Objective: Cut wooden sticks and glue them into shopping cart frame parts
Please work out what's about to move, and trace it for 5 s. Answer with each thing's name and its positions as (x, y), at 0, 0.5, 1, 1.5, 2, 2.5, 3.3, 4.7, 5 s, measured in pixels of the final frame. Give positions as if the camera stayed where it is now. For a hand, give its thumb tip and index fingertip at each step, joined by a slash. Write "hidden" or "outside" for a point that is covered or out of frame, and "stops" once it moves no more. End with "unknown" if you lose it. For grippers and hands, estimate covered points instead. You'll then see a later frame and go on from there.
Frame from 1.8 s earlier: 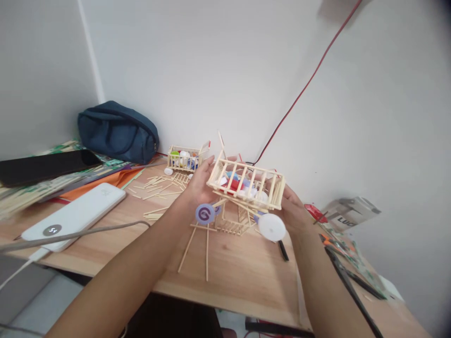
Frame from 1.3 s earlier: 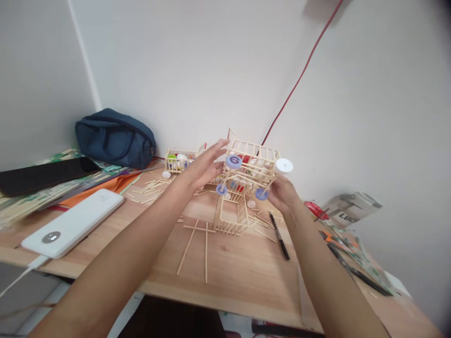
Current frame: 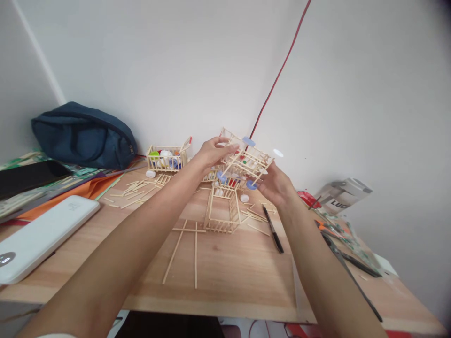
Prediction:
wooden stick cart with blue and white wheels: (244, 160) (247, 161) (252, 160) (246, 162) (235, 179) (235, 191) (266, 220) hidden (280, 192)
left hand: (239, 145)/(231, 142) (251, 147)/(235, 144) (254, 144)/(237, 153) (238, 139)/(232, 146) (222, 165)/(222, 149) (224, 168)/(230, 160) (256, 178)/(260, 174) (182, 191)/(184, 190) (180, 195)/(179, 194)
right hand: (265, 158)/(257, 161) (257, 167)/(260, 161) (257, 166)/(258, 162) (263, 168)/(267, 158) (254, 191)/(261, 175) (259, 207)/(259, 189) (278, 229)/(279, 220) unknown

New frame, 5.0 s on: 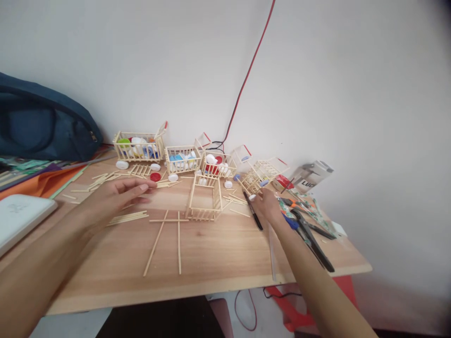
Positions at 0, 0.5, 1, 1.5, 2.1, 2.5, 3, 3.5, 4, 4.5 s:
long wooden stick: (156, 242) (156, 242) (156, 243) (161, 229) (157, 229) (157, 229) (156, 231) (154, 228) (158, 227) (170, 216)
left hand: (155, 185)/(155, 185) (158, 201)/(159, 201) (164, 235)/(166, 227) (159, 239)/(167, 234) (157, 239)/(160, 232) (156, 239)/(159, 233) (155, 239)/(157, 235) (144, 237)/(151, 241) (145, 240)/(152, 239) (157, 230)/(165, 228)
right hand: (252, 193)/(255, 189) (260, 195)/(262, 192) (257, 192)/(266, 182) (261, 195)/(265, 188) (195, 250)/(190, 239) (187, 253)/(182, 244) (194, 250)/(186, 245) (193, 250)/(185, 248) (192, 251)/(183, 241) (176, 245)/(178, 222)

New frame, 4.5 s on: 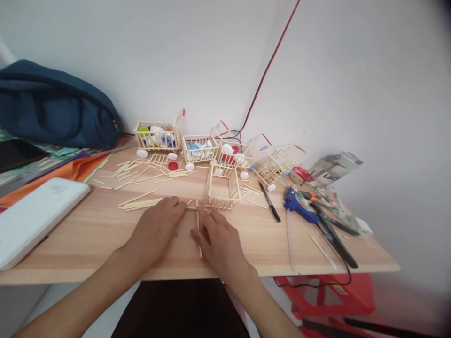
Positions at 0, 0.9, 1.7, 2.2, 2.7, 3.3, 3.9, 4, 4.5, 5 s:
long wooden stick: (188, 203) (184, 205) (184, 207) (183, 205) (182, 203) (183, 205) (178, 208) stops
long wooden stick: (199, 227) (203, 232) (205, 230) (208, 234) (208, 234) stops
short wooden stick: (192, 208) (190, 213) (182, 231) hidden hidden (181, 211) (191, 227) (191, 227) (184, 228) (186, 229)
left hand: (177, 216)/(184, 214) (168, 220)/(179, 217) (170, 219)/(180, 218) (174, 218)/(179, 222) (173, 212)/(180, 213) (176, 213)/(182, 214) (186, 229)/(192, 230) (186, 227)/(191, 230) (177, 225)/(184, 223) (178, 230)/(178, 237)
right hand: (196, 230)/(196, 209) (204, 233)/(199, 220) (209, 235)/(210, 237) (212, 234)/(214, 241) (213, 235)/(214, 241) (213, 235)/(215, 243) (213, 237)/(215, 243) stops

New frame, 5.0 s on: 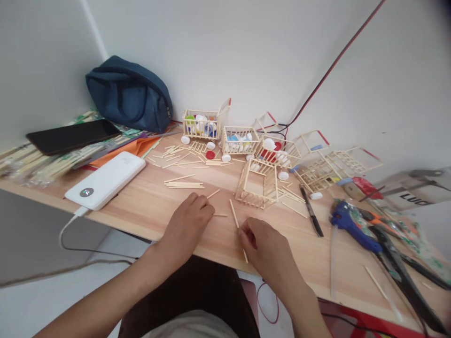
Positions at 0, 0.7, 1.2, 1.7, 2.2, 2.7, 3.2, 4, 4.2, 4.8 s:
short wooden stick: (218, 215) (223, 209) (226, 207) (227, 208) (231, 209) (231, 210) (230, 210) (232, 215) (232, 214) (234, 211)
left hand: (212, 214)/(211, 220) (210, 211)/(215, 215) (212, 214)/(225, 208) (215, 214)/(227, 209) (219, 217)/(228, 214) (218, 214)/(228, 214) (223, 218)/(230, 214) (226, 219)/(228, 220) (227, 219)/(229, 219) (221, 213)/(229, 214)
right hand: (244, 232)/(246, 239) (243, 233)/(244, 241) (242, 234)/(243, 242) (243, 234)/(244, 242) (240, 231)/(241, 239) (238, 231)/(238, 237) (236, 232)/(236, 236) (236, 231)/(236, 239) (236, 232)/(238, 241) (357, 240)/(357, 251)

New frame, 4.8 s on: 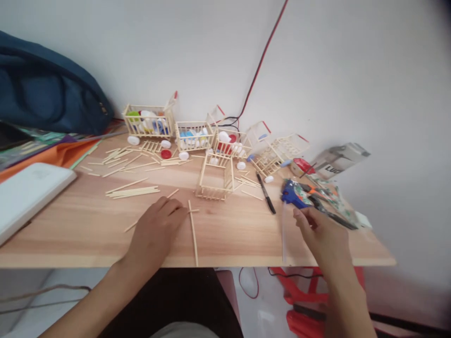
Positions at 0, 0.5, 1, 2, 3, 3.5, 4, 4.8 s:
right hand: (295, 213)/(298, 221) (331, 219)/(327, 221) (290, 209)/(287, 196) (274, 182)/(276, 171) (342, 214)/(336, 211) (321, 211)/(319, 209) (296, 203)/(295, 194) unknown

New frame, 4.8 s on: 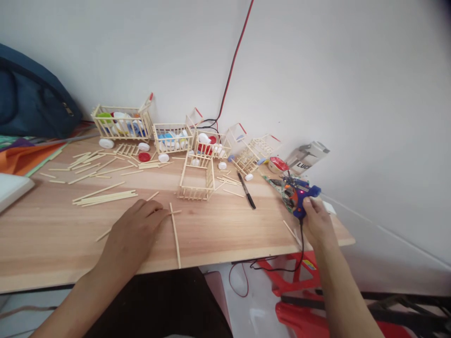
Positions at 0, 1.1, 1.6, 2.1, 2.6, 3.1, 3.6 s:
clear and green plastic wrapper: hidden (274, 192) (251, 229) (261, 206) (269, 188) stops
left hand: (154, 220)/(169, 218) (252, 235)/(265, 227) (255, 204)/(259, 202) (291, 214)/(305, 200) (287, 279)/(283, 258) (265, 329)/(254, 294) (149, 218)/(155, 215)

